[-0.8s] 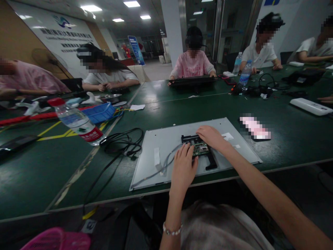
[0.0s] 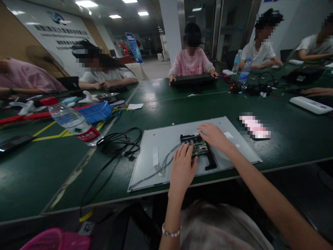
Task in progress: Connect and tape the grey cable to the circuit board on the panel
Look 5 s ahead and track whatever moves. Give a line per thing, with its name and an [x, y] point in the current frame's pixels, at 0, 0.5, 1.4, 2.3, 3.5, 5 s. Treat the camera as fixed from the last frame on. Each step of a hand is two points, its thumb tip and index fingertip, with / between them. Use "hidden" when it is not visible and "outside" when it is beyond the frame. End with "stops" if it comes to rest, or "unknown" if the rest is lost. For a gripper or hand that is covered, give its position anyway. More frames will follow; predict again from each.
long white tape strip: [156, 158] [156, 158] [156, 158] [166, 159] [168, 161] [169, 160]
small white tape piece: [223, 149] [223, 149] [209, 145] [210, 146] stops
left hand: [195, 158]/[194, 147] [195, 157]/[195, 147] [195, 157]/[195, 147] [170, 162]/[170, 152] [167, 164]/[168, 157] [171, 164]/[170, 156]
right hand: [200, 132]/[196, 129] [223, 140]/[218, 135] [213, 148]/[209, 150] [217, 156]/[212, 149] [219, 157]/[212, 148] [216, 149]/[210, 143]

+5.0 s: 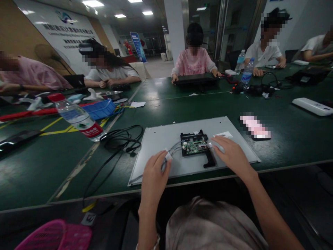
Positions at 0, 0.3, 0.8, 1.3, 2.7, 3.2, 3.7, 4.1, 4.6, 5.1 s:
grey cable: [164, 163] [170, 152] [165, 161] [153, 172] stops
long white tape strip: [169, 156] [166, 152] [160, 149] [159, 151] stops
small white tape piece: [196, 132] [196, 132] [196, 132] [196, 132] [196, 132] [196, 132] [196, 132] [196, 132] [213, 130] [209, 127]
small white tape piece: [210, 144] [208, 146] [222, 147] hidden hidden hidden hidden hidden [223, 150] [223, 150]
left hand: [170, 161]/[169, 153] [169, 163]/[174, 157] [161, 157]/[166, 154] [185, 150]/[186, 142] [195, 151]/[196, 143] [196, 152]/[197, 144] [196, 154]/[197, 145] [186, 153]/[184, 142] [188, 157]/[185, 143] [188, 157]/[185, 144]
right hand: [215, 148]/[209, 141] [214, 149]/[208, 146] [224, 143]/[218, 140] [210, 136]/[204, 131] [220, 143]/[217, 134] [221, 148]/[219, 137] [222, 148]/[220, 136] [222, 149]/[221, 136] [216, 136]/[212, 130] [210, 129]/[210, 131]

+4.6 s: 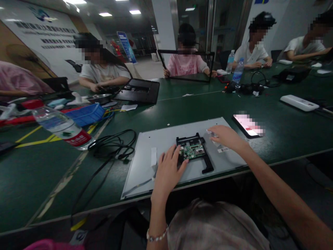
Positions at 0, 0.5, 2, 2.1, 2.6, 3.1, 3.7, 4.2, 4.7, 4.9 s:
small white tape piece: [209, 131] [204, 129] [183, 136] stops
small white tape piece: [220, 151] [220, 151] [220, 151] [220, 151] [220, 151] [209, 147] stops
right hand: [212, 137]/[208, 131] [206, 130]/[206, 132] [199, 134]/[196, 131] [209, 134]/[206, 130] [219, 147]/[214, 144] [211, 148]/[208, 149] [250, 127]/[247, 122] [243, 137]/[239, 127] [221, 142]/[215, 136] [219, 146]/[215, 139]

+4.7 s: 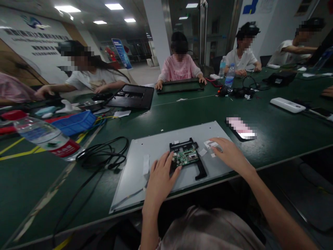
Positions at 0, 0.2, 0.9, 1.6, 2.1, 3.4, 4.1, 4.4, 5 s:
grey cable: [142, 189] [142, 189] [142, 189] [142, 189] [142, 189] [151, 179] [154, 175] stops
long white tape strip: [146, 165] [146, 165] [146, 165] [146, 165] [146, 165] [144, 166] [154, 175] stops
left hand: [179, 168]/[174, 153] [179, 168]/[174, 154] [178, 168]/[174, 154] [179, 169]/[174, 154] [177, 167]/[173, 153] [147, 175]/[149, 173] [152, 181]/[151, 169] [154, 180]/[154, 167] [158, 178]/[154, 166]
right hand: [214, 148]/[209, 141] [213, 152]/[208, 145] [204, 155]/[201, 157] [205, 158]/[199, 157] [205, 161]/[199, 154] [210, 164]/[201, 159] [163, 192]/[156, 187] [160, 206]/[157, 190] [164, 213]/[158, 193]

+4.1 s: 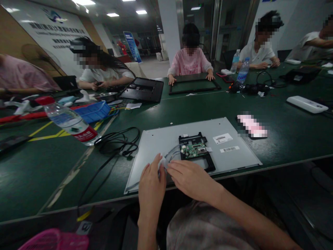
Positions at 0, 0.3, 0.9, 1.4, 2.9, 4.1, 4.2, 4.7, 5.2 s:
grey cable: [164, 162] [165, 161] [166, 162] [168, 161] [159, 172] stops
long white tape strip: [164, 162] [166, 163] [165, 162] [169, 166] [154, 156] stops
small white tape piece: [185, 135] [185, 135] [185, 135] [185, 135] [185, 135] [201, 128] [200, 129] [198, 129] [196, 134]
small white tape piece: [209, 149] [209, 149] [209, 149] [210, 149] hidden [222, 151] stops
left hand: [162, 167]/[162, 156] [164, 167]/[164, 155] [167, 166]/[164, 155] [172, 171]/[171, 160] [192, 156]/[192, 146] [193, 157]/[191, 146] [193, 157]/[191, 145] [194, 159]/[194, 149] [194, 160]/[195, 149]
right hand: [173, 178]/[166, 173] [169, 190]/[167, 176] [174, 197]/[168, 179] [216, 154]/[210, 148] [194, 137]/[190, 134] [205, 129]/[203, 127] [204, 131]/[202, 128] [198, 129]/[197, 130] [198, 136]/[197, 138]

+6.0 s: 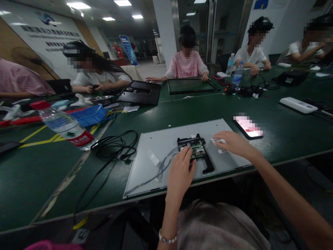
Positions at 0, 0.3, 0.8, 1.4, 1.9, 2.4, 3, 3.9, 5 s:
grey cable: [158, 175] [158, 175] [158, 175] [157, 166] [161, 168] [160, 165] [163, 165] [153, 179] [153, 179]
long white tape strip: [153, 158] [153, 158] [153, 158] [150, 155] [155, 160] [165, 166] [166, 166] [161, 164] [161, 164]
small white tape piece: [221, 151] [221, 151] [221, 151] [221, 151] [221, 151] [221, 151] [208, 148] stops
left hand: [194, 161]/[194, 150] [193, 161]/[194, 150] [188, 160]/[188, 148] [160, 167]/[158, 162] [160, 168]/[162, 163] [161, 164]/[159, 156] [165, 168]/[162, 157] [198, 163]/[200, 151] [178, 176]/[174, 160]
right hand: [216, 143]/[213, 141] [219, 145]/[214, 144] [220, 143]/[216, 142] [219, 145]/[215, 144] [220, 146]/[215, 143] [219, 145]/[215, 144] [212, 149]/[207, 149] [208, 157]/[202, 150] [218, 155]/[213, 148]

